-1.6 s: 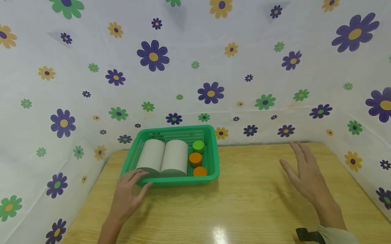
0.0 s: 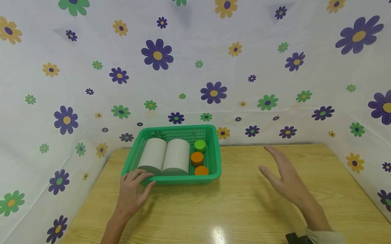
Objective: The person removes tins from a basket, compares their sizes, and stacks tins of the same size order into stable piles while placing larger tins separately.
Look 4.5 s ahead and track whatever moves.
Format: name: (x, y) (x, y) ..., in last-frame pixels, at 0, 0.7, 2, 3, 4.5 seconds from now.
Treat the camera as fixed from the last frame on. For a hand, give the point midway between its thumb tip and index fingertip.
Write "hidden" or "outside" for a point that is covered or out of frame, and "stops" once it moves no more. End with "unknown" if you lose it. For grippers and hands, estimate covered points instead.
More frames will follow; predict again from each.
right hand: (262, 154) (255, 158) (230, 162) (217, 156) (199, 166)

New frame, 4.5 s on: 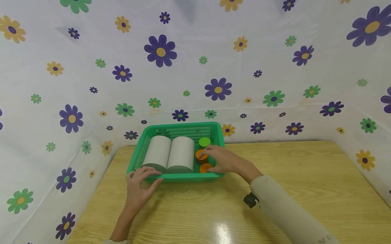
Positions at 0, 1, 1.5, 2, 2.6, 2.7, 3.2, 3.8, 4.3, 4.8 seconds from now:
orange round tin: (205, 169) (205, 169) (204, 167) (202, 164) (208, 157) (210, 156) (219, 156) (232, 152) (245, 149) (254, 150)
right hand: (204, 164) (204, 167) (203, 168) (201, 166) (206, 158) (207, 158) (216, 156) (229, 151) (243, 148) (252, 148)

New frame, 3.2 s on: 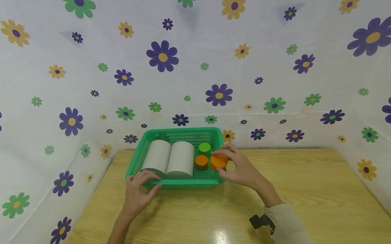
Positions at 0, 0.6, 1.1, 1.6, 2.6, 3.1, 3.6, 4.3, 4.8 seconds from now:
orange round tin: (219, 161) (232, 158) (246, 155) (254, 156) (255, 163) stops
right hand: (216, 161) (229, 157) (244, 154) (252, 154) (253, 160) (253, 161) (254, 159) (250, 151) (241, 153)

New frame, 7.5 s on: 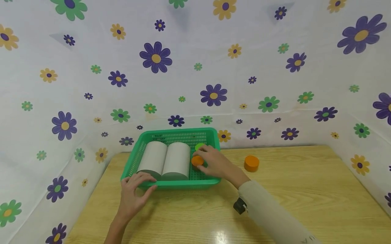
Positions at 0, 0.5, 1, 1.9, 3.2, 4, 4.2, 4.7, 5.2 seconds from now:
orange round tin: (197, 161) (196, 161) (194, 163) (196, 162) (208, 158) (222, 157) (226, 159) (236, 158) (246, 154)
right hand: (196, 160) (194, 160) (194, 163) (195, 163) (204, 159) (217, 158) (221, 159) (232, 158) (245, 154)

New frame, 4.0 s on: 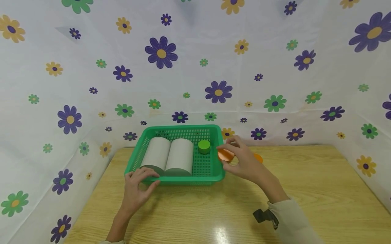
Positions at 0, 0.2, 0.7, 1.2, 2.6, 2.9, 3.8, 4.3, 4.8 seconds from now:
orange round tin: (225, 155) (230, 157) (240, 156) (250, 152) (259, 154) (259, 154) stops
right hand: (221, 156) (224, 156) (236, 156) (248, 152) (257, 153) (257, 153) (255, 155) (255, 154) (256, 150)

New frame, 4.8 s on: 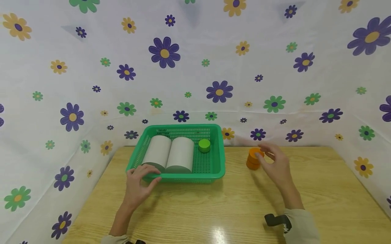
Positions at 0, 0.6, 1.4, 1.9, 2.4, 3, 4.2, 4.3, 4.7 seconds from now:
right hand: (256, 149) (245, 151) (218, 147) (206, 149) (205, 148) (202, 148) stops

